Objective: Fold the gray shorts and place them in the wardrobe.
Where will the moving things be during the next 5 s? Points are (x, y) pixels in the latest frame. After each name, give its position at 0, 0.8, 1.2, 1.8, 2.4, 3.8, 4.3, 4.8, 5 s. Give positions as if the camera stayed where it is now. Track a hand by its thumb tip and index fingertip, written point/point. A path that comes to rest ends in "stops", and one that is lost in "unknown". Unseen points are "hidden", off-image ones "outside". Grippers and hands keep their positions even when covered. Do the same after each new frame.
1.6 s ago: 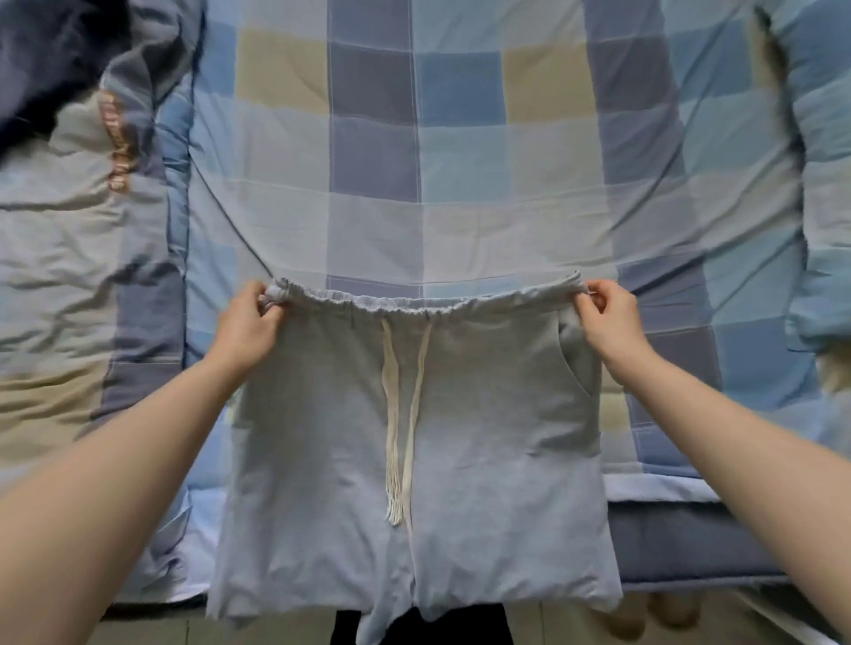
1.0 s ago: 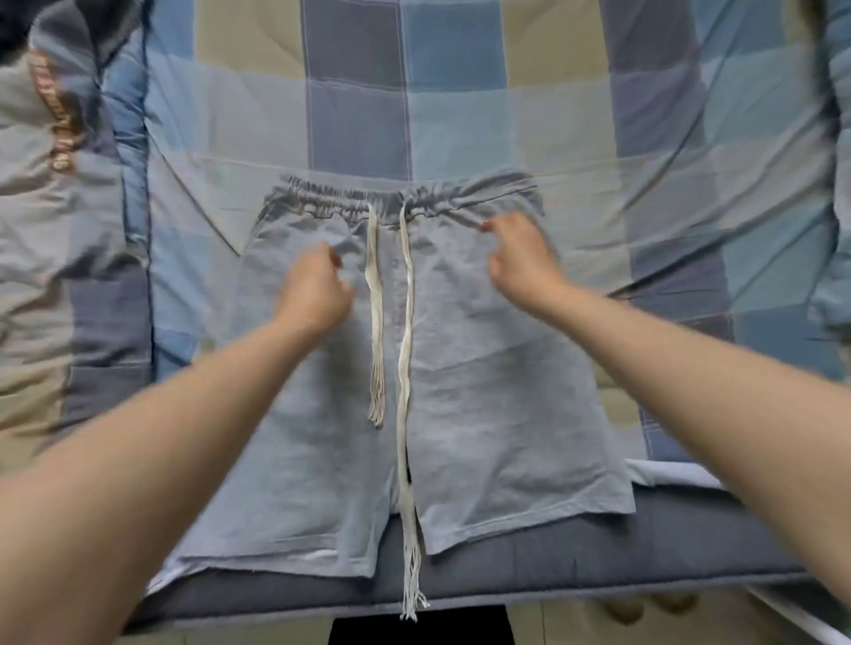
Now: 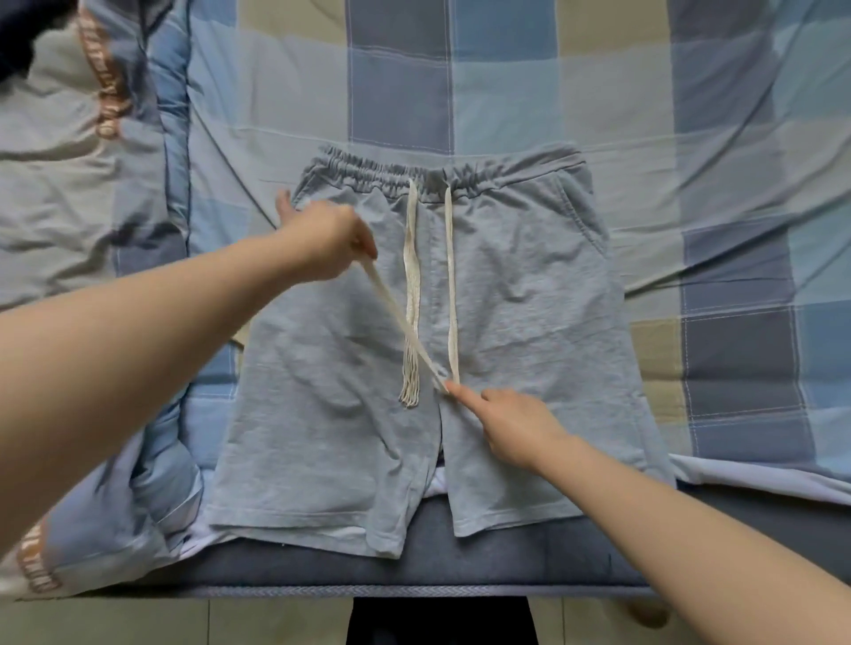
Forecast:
gray drawstring shorts: (439, 346) (445, 322) (419, 349) (406, 346) (342, 364) (332, 356) (332, 354) (378, 383) (378, 383)
left hand: (357, 242)/(372, 252) (455, 371)/(464, 314) (556, 388)/(554, 408) (510, 462)/(506, 479) (248, 497)/(238, 518) (189, 502)/(199, 495) (214, 509)/(200, 500) (287, 597)/(275, 576) (336, 554)/(337, 505)
right hand: (491, 415)/(445, 370) (634, 406)/(672, 399) (541, 478)/(518, 434) (534, 218)/(534, 225) (327, 148)/(329, 177) (354, 482)/(353, 475) (389, 501)/(396, 533) (519, 561)/(528, 574) (494, 478)/(488, 493)

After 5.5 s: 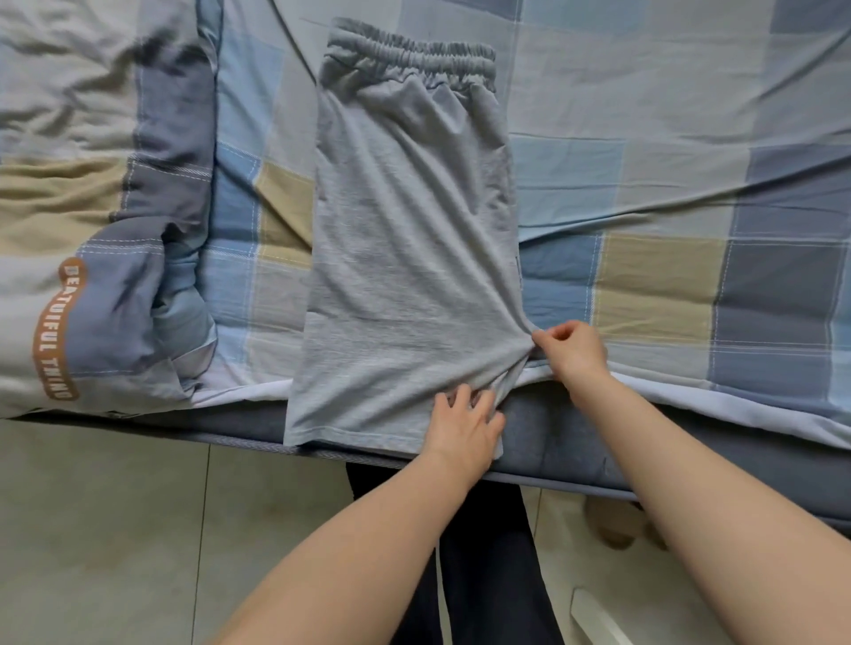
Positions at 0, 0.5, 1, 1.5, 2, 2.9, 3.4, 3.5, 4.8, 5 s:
gray drawstring shorts: (415, 253) (404, 255) (407, 247) (406, 246) (401, 226) (406, 237) (406, 237) (406, 237) (395, 288) (400, 302)
left hand: (493, 433)/(493, 408) (483, 456)/(471, 462) (461, 429)/(446, 424) (277, 369)/(317, 356) (322, 321)/(339, 324) (290, 300)/(317, 291) (335, 283)/(375, 275) (320, 288)/(375, 282) (324, 268)/(308, 273) (313, 282)/(294, 281)
right hand: (534, 331)/(544, 340) (470, 317)/(487, 318) (455, 352)/(433, 342) (459, 365)/(436, 356) (446, 333)/(428, 349) (540, 310)/(521, 269) (499, 287)/(465, 268) (503, 303)/(467, 281) (459, 274)/(494, 251) (485, 283)/(509, 258)

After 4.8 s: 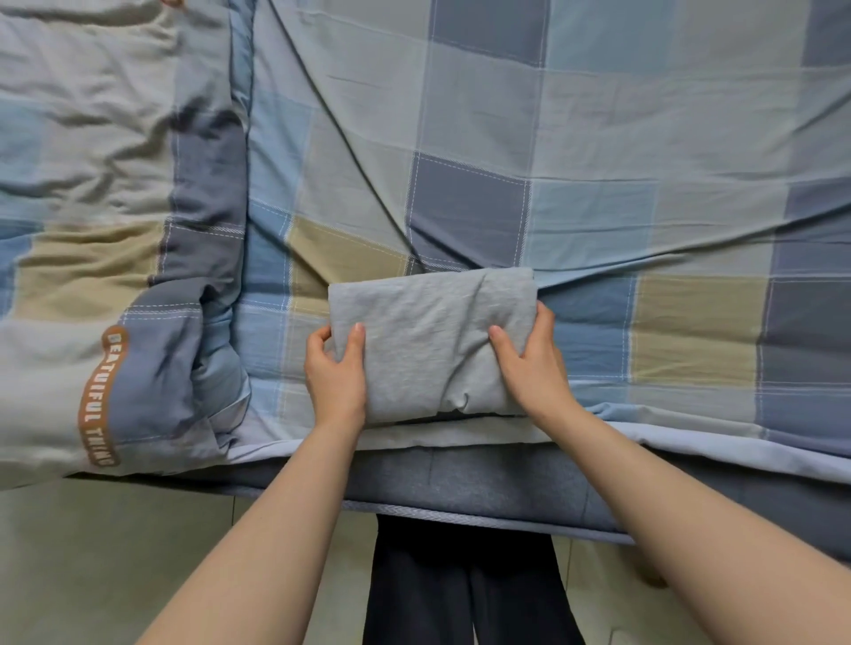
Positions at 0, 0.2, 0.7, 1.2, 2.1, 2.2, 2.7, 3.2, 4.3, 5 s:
gray drawstring shorts: (432, 346) (442, 368) hidden hidden hidden hidden hidden hidden outside outside
left hand: (358, 324)/(341, 327) (352, 346)/(331, 343) unknown
right hand: (495, 325)/(528, 298) (525, 340)/(547, 312) unknown

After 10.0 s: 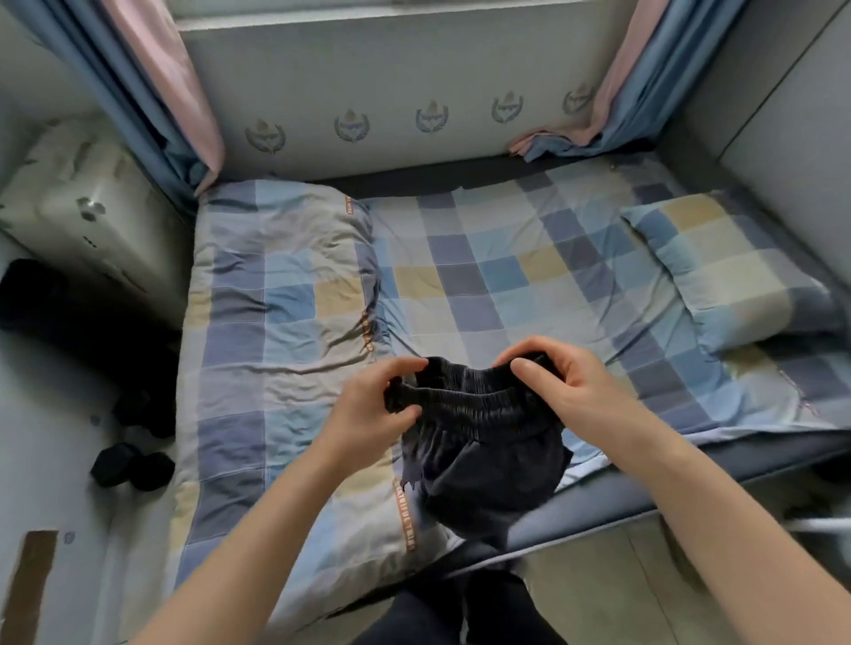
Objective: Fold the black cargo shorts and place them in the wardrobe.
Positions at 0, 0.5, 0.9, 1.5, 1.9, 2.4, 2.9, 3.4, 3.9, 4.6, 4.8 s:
black cargo shorts: (481, 446) (682, 475) (779, 370) (751, 301) (846, 346) (821, 371) (686, 343) (694, 373) (655, 379) (659, 346) (676, 332)
left hand: (416, 410)/(428, 368) (468, 387)/(459, 376) (586, 306)/(574, 297) (555, 260)/(562, 248) (809, 300)/(767, 243) (759, 272)/(787, 256) (642, 284)/(681, 229) (507, 330)/(545, 311) (483, 341)/(496, 332) (535, 306)/(522, 292) (537, 265)/(533, 260)
right hand: (509, 361)/(494, 373) (808, 339)/(793, 360) outside outside (823, 223)/(814, 217) (807, 329)/(786, 346) (807, 356)/(783, 357) (827, 317)/(829, 309) (799, 348)/(818, 332) (803, 286)/(814, 277) (820, 252)/(814, 260)

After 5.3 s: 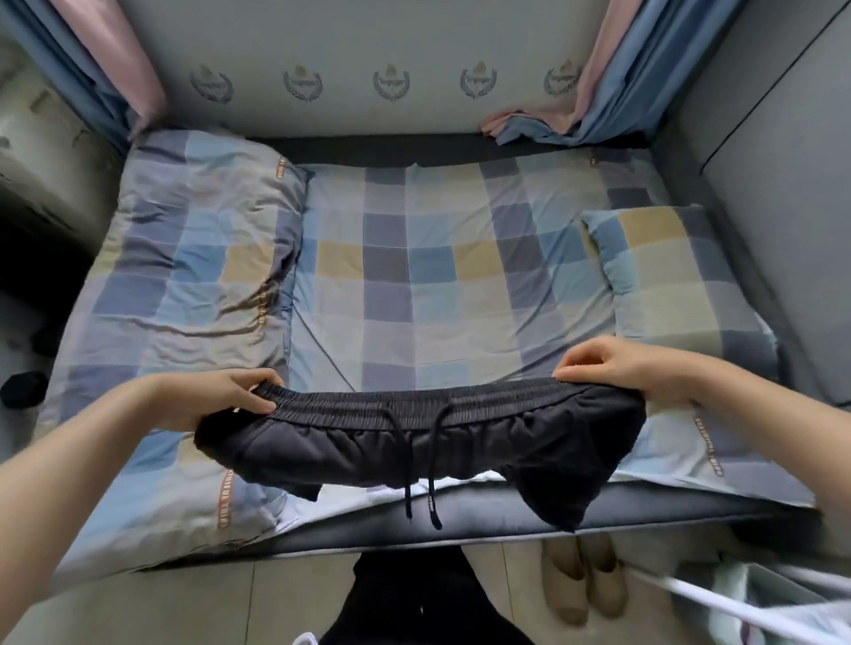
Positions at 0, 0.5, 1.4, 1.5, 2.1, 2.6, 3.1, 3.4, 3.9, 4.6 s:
black cargo shorts: (425, 439) (394, 426) (396, 388) (396, 388) (409, 385) (409, 392) (401, 390) (393, 396) (388, 398) (363, 403)
left hand: (273, 415)/(279, 406) (322, 345)/(313, 341) (350, 317)/(334, 298) (375, 355)/(367, 334) (391, 428)/(405, 391) (468, 418)/(471, 415) (476, 401)/(475, 419) (451, 421)/(447, 425) (414, 435)/(420, 428) (286, 457)/(285, 462)
right hand: (557, 377)/(556, 390) (480, 340)/(483, 334) (462, 315)/(471, 301) (466, 354)/(483, 345) (520, 405)/(524, 409) (503, 431)/(496, 421) (470, 435)/(470, 423) (469, 376)/(469, 380) (447, 337)/(448, 334) (332, 302)/(335, 304)

